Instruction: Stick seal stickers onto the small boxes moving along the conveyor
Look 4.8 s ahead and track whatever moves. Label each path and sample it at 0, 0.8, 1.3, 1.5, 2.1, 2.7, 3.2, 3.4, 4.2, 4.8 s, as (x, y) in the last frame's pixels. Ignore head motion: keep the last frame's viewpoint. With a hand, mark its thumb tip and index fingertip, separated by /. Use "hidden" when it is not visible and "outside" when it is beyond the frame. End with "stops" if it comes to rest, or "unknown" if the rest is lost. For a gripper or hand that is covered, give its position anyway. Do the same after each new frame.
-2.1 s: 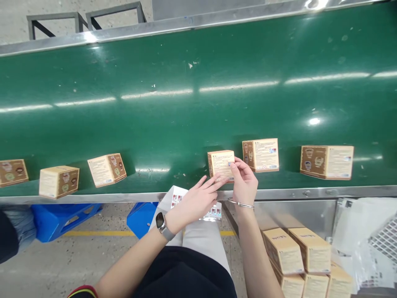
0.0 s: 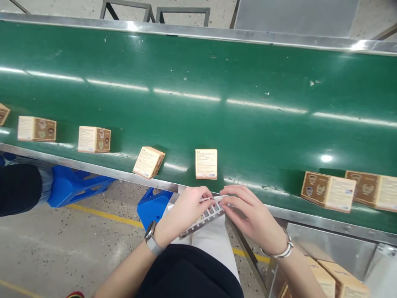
sheet of holographic seal stickers: (205, 217) (198, 202) (207, 204) (210, 205) (219, 228) (201, 225) (204, 210) (206, 215) (217, 216) (231, 219)
left hand: (212, 199)/(213, 203) (208, 203)/(206, 208) (220, 206)/(218, 211) (224, 207)/(221, 213) (237, 215)/(234, 218) (209, 211)/(200, 215) (204, 208)/(199, 212) (208, 215)/(201, 219) (224, 219)/(217, 221) (237, 223)/(230, 224)
right hand: (226, 203)/(221, 208) (225, 164)/(225, 166) (238, 166)/(238, 168) (243, 166)/(252, 166) (239, 212)/(236, 212) (222, 208)/(214, 205) (229, 195)/(228, 196) (235, 182)/(232, 185) (249, 184)/(247, 185) (267, 183)/(269, 191)

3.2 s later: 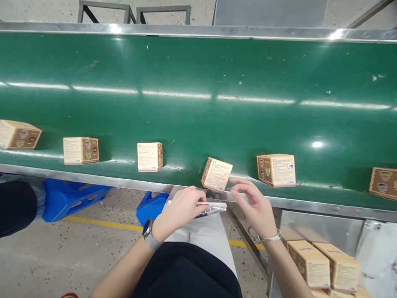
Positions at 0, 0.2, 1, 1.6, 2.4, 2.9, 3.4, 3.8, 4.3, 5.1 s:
sheet of holographic seal stickers: (208, 208) (210, 213) (221, 211) (234, 213) (219, 215) (210, 222) (214, 212) (229, 200) (238, 203) (256, 204)
left hand: (208, 206)/(203, 210) (212, 212)/(206, 217) (228, 214)/(221, 217) (240, 216)/(234, 218) (220, 207)/(215, 215) (219, 206)/(215, 217) (215, 200)/(212, 207) (228, 194)/(224, 201) (237, 196)/(234, 203) (257, 199)/(251, 205)
right hand: (231, 190)/(229, 191) (235, 177)/(232, 180) (249, 177)/(247, 179) (265, 175)/(267, 182) (231, 207)/(226, 206) (226, 204)/(221, 207) (240, 179)/(240, 183) (253, 163)/(251, 167) (263, 164)/(261, 167) (284, 160)/(291, 167)

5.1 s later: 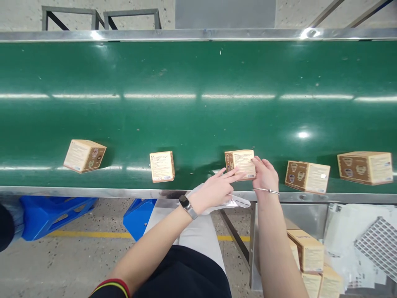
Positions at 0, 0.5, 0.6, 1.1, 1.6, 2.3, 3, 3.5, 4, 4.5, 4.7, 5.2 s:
sheet of holographic seal stickers: (231, 201) (203, 217) (199, 213) (189, 217) (201, 203) (212, 201) (229, 205) (197, 215) (190, 214) (192, 200) (195, 198) (202, 198)
small tan and brown box: (84, 156) (84, 156) (84, 156) (84, 156) (84, 156) (84, 156) (84, 156) (84, 156) (84, 156) (182, 159) (187, 157) (199, 156)
left hand: (232, 196)/(226, 202) (208, 208)/(205, 207) (200, 206)/(197, 209) (194, 205)/(189, 214) (196, 200)/(192, 202) (209, 198)/(208, 202) (220, 200)/(218, 204) (199, 207)/(191, 215) (194, 204)/(177, 215) (186, 193)/(179, 200) (192, 194)/(184, 200) (201, 193)/(193, 199)
right hand: (254, 156)/(262, 162) (214, 201)/(209, 203) (211, 201)/(204, 198) (201, 203)/(198, 206) (216, 163)/(214, 164) (227, 163)/(229, 166) (252, 170)/(253, 167) (208, 204)/(209, 209) (200, 201)/(198, 206) (206, 158)/(213, 148) (206, 152)/(208, 149) (211, 151)/(212, 154)

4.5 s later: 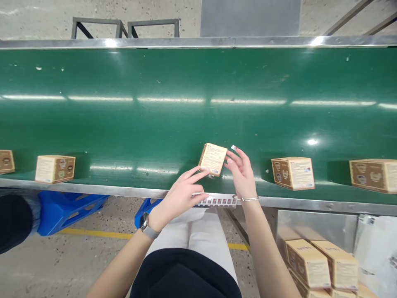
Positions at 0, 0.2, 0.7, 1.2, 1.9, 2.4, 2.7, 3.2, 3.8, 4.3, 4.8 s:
sheet of holographic seal stickers: (214, 201) (216, 200) (222, 200) (231, 201) (249, 199) (223, 206) (227, 218) (263, 273) outside (303, 288) (308, 292)
small tan and brown box: (213, 159) (215, 157) (225, 156) (236, 157) outside stops
left hand: (208, 194)/(200, 201) (212, 195)/(204, 201) (221, 195)/(213, 200) (231, 195)/(222, 201) (239, 191)/(233, 200) (217, 198)/(214, 205) (227, 212)/(227, 220) (270, 265)/(264, 269) outside (300, 272)/(297, 277) (302, 274)/(300, 281)
right hand: (229, 159)/(234, 149) (228, 154)/(229, 151) (233, 152)/(232, 155) (243, 153)/(243, 155) (262, 166)/(263, 160) (234, 200)/(234, 206) (239, 216)/(234, 213) (287, 274)/(277, 268) (359, 269)/(339, 258) (336, 244)/(321, 238) (330, 239)/(318, 235)

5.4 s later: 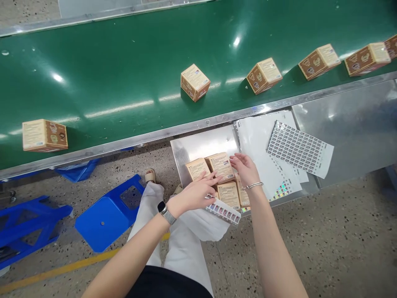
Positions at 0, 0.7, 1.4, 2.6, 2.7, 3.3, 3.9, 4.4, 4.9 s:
sheet of holographic seal stickers: (218, 212) (216, 215) (138, 183) (144, 166) (146, 167) (155, 165) (165, 163) (136, 162) (114, 166)
small tan and brown box: (221, 166) (208, 146) (182, 70) stops
left hand: (214, 200)/(212, 206) (202, 206)/(204, 209) (141, 177)/(143, 187) (140, 166)/(141, 173) (142, 165)/(143, 172) (152, 162)/(152, 170) (163, 159)/(163, 167) (134, 155)/(138, 162) (112, 157)/(118, 166)
right hand: (231, 155)/(234, 154) (225, 158)/(208, 137) (133, 172)/(131, 173) (132, 127)/(143, 137) (134, 128)/(145, 136) (147, 126)/(155, 133) (164, 122)/(179, 125) (130, 151)/(129, 146) (112, 155)/(110, 159)

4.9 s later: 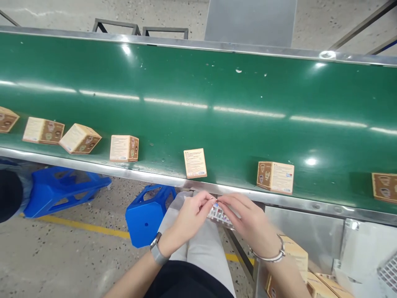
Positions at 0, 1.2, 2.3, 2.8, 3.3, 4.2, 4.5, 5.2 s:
sheet of holographic seal stickers: (218, 214) (220, 221) (230, 222) (253, 274) (247, 264) (250, 269) (250, 264) (244, 225)
small tan and brown box: (295, 255) (295, 255) (295, 255) (295, 255) (277, 233) (274, 229) (274, 228) (271, 169)
left hand: (215, 199)/(214, 209) (224, 202)/(224, 212) (229, 211)/(231, 218) (245, 251)/(248, 257) (256, 250)/(262, 263) (255, 250)/(258, 264) (255, 250)/(258, 261) (225, 207)/(213, 212)
right hand: (222, 203)/(214, 203) (229, 164)/(231, 167) (234, 209)/(228, 206) (292, 256)/(289, 256) (294, 239)/(285, 232) (282, 228)/(278, 228) (299, 230)/(295, 223) (260, 180)/(263, 160)

